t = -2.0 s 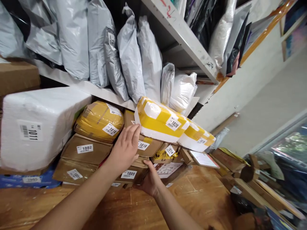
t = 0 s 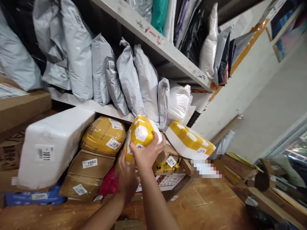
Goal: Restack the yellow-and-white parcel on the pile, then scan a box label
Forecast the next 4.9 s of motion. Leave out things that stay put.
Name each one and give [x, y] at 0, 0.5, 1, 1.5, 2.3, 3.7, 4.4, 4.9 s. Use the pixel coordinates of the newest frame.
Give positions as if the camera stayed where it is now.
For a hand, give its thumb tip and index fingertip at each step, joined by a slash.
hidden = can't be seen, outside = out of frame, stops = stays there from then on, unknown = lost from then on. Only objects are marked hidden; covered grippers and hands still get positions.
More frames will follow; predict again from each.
yellow-and-white foam box labeled 1020: [143, 137] [148, 138] [143, 141] [138, 143] [143, 145] [139, 145] [142, 149] [140, 144]
left hand: [138, 165]/[135, 152] [130, 158]/[145, 155] [125, 163]/[138, 155] [114, 158]/[134, 152] [123, 165]/[141, 158] [120, 131]/[115, 126] [116, 141]/[111, 140] [114, 144]/[111, 136]
right hand: [132, 140]/[152, 132] [160, 142]/[173, 148] [150, 142]/[167, 152] [148, 143]/[163, 153] unknown

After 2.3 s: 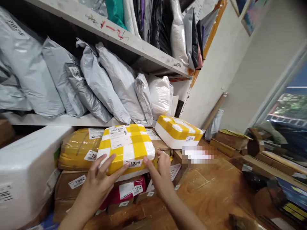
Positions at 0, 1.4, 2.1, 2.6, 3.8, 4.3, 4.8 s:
smartphone: [197, 155] [197, 155] [197, 155] [197, 155] [197, 152] [215, 163] [205, 197]
left hand: [113, 174]/[127, 165] [105, 140]/[100, 136] [103, 151]/[98, 152] [101, 155]/[96, 148] unknown

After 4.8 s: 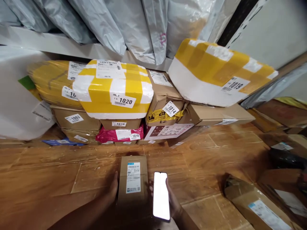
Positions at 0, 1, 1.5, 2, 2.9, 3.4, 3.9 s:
smartphone: [209, 163] [151, 200] [151, 200] [150, 203] [142, 215] [142, 213] [142, 213]
left hand: [119, 171]/[134, 175] [142, 173]/[147, 176] [143, 174]/[149, 178] [151, 184]/[150, 183] [134, 227]/[128, 206] [135, 224]/[130, 199] [134, 224]/[127, 200]

